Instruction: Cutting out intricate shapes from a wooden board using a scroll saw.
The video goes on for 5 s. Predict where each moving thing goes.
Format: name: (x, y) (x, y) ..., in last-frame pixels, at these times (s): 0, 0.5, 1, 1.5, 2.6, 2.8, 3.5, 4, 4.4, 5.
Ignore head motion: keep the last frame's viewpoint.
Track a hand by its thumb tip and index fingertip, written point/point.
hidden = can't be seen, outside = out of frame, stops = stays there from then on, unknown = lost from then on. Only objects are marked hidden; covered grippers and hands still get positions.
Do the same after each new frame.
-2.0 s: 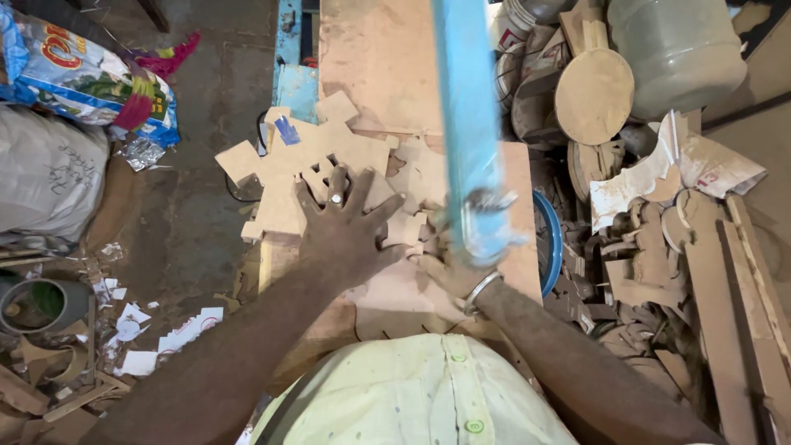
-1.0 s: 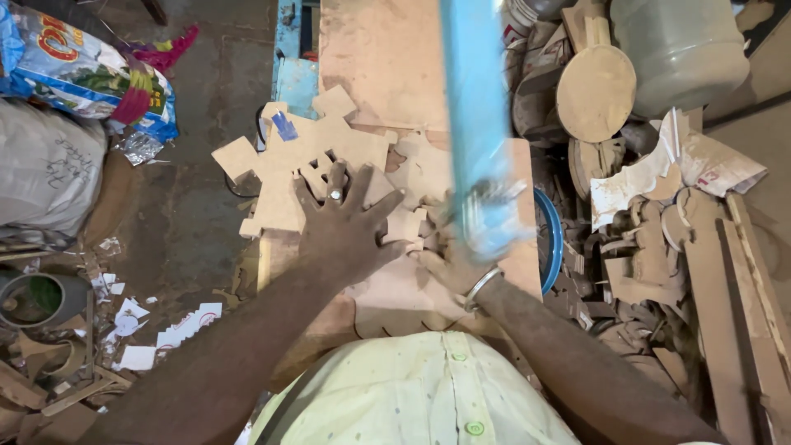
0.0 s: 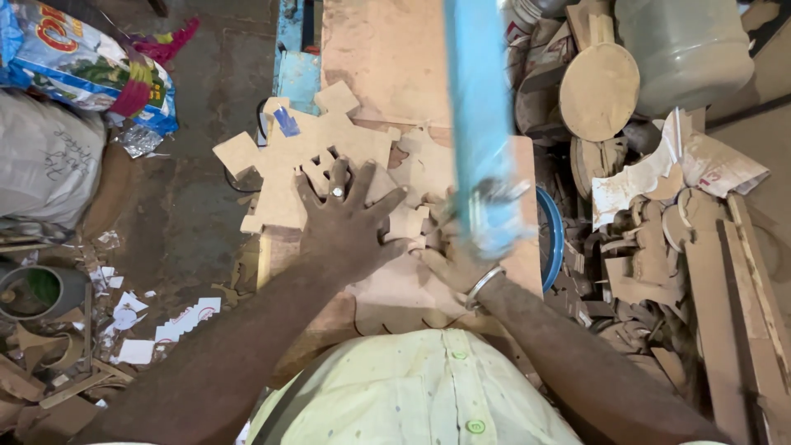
right hand: (417, 257)/(435, 227) (419, 255)/(440, 194) (420, 256)/(429, 199) (418, 254)/(428, 203) (421, 260)/(435, 240) (419, 259)/(430, 205) (419, 257)/(430, 200) (438, 229)/(437, 188) (461, 190)/(426, 179) (441, 205)/(443, 168)

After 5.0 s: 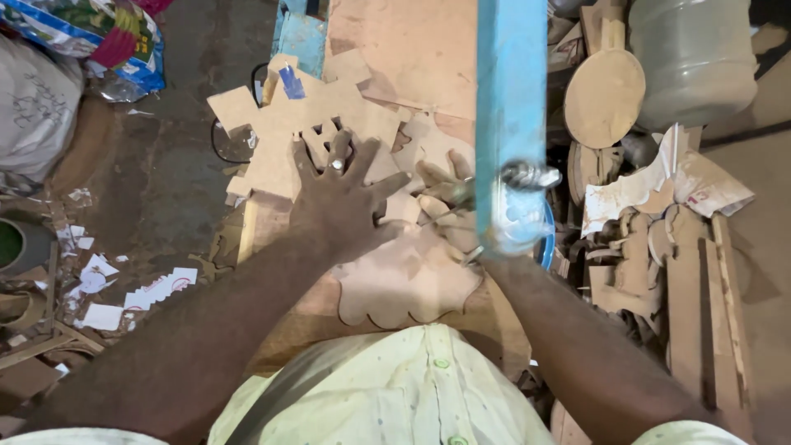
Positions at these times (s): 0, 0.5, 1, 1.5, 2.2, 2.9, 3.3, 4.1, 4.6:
left hand: (404, 231)/(406, 172) (395, 233)/(402, 175) (395, 232)/(400, 178) (393, 227)/(401, 170) (391, 220)/(388, 158) (276, 106)/(212, 71) (296, 125)/(235, 62) (395, 244)/(404, 183) (398, 241)/(407, 180)
right hand: (439, 195)/(446, 158) (417, 205)/(415, 175) (417, 205)/(413, 178) (419, 201)/(407, 191) (416, 204)/(411, 194) (420, 212)/(416, 205) (417, 216)/(416, 205) (417, 211)/(417, 188) (418, 211)/(416, 181)

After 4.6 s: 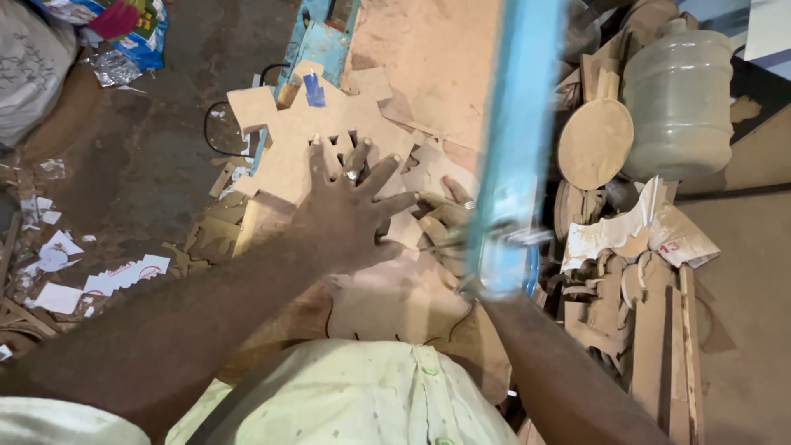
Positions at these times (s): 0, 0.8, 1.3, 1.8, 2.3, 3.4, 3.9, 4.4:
right hand: (421, 226)/(420, 196) (422, 219)/(419, 193) (425, 223)/(424, 193) (425, 217)/(421, 196) (472, 208)/(448, 184) (457, 224)/(448, 182) (435, 222)/(430, 203) (424, 224)/(418, 204)

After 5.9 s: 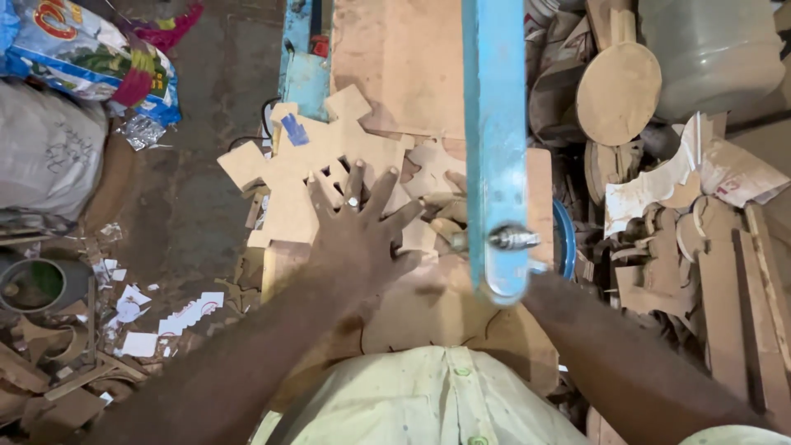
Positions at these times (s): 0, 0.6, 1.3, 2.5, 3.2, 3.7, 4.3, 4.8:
star-shaped wooden cutout stack with blue tape: (337, 184) (333, 185) (343, 181) (322, 222) (313, 264) (315, 282) (312, 281) (318, 284)
left hand: (417, 260)/(416, 202) (419, 256)/(419, 194) (423, 257)/(422, 197) (400, 276)/(401, 229) (394, 322)/(382, 254) (390, 352)/(372, 316) (254, 324)/(184, 296) (240, 344)/(236, 299)
right hand: (493, 213)/(452, 175) (463, 230)/(450, 177) (501, 207)/(459, 172) (508, 308)/(502, 289) (461, 325)/(450, 289) (426, 330)/(416, 308) (424, 328)/(423, 313) (432, 323)/(422, 313)

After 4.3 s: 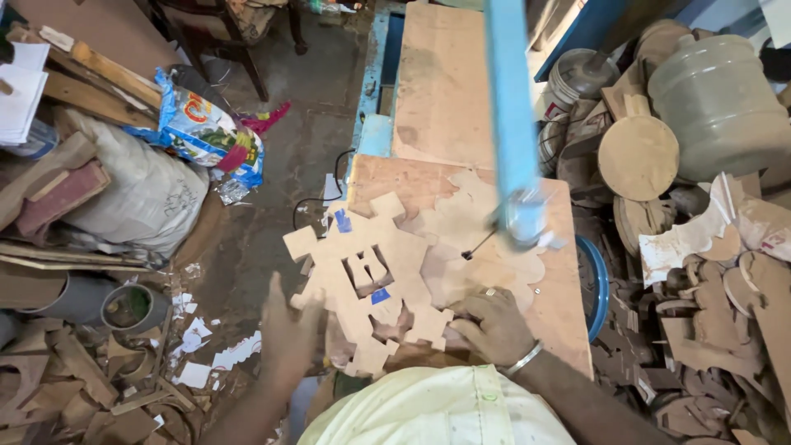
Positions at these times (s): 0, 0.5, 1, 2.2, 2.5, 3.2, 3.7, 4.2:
left hand: (320, 299)/(273, 271) (306, 316)/(306, 283) (293, 315)/(293, 305) (339, 383)/(334, 377) (335, 382)/(341, 366) (349, 379)/(340, 371) (347, 383)/(341, 361) (347, 381)/(344, 357)
right hand: (456, 325)/(456, 313) (463, 327)/(455, 317) (458, 342)/(449, 318) (451, 339)/(447, 317) stops

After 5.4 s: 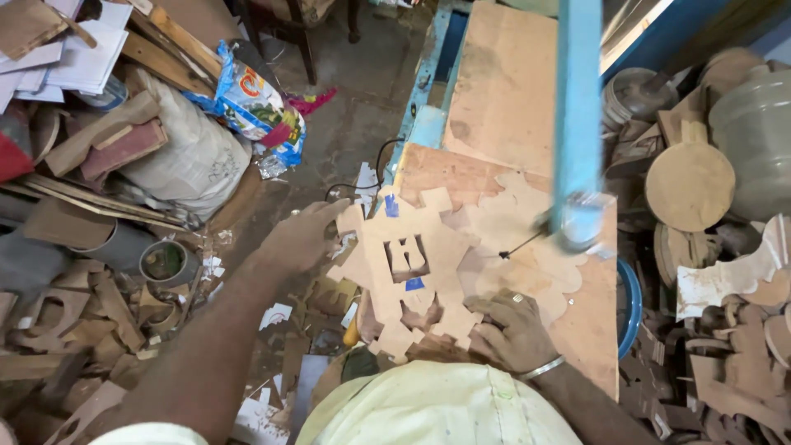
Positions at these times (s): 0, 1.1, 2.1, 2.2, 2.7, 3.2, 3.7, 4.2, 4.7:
star-shaped wooden cutout stack with blue tape: (407, 260) (410, 257) (413, 258) (413, 258) (411, 264) (416, 277) (424, 303) (425, 308) (416, 317)
left hand: (338, 245)/(347, 199) (357, 222)/(360, 209) (391, 191)/(384, 177) (400, 197)/(401, 183) (399, 206)/(393, 195) (399, 203)/(394, 177) (403, 240)/(405, 213) (413, 274)/(424, 221) (402, 302)/(418, 250)
right hand: (483, 328)/(473, 304) (480, 331)/(477, 309) (482, 331)/(479, 309) (480, 332)/(479, 310) (483, 331)/(478, 311) (481, 342)/(479, 322) stops

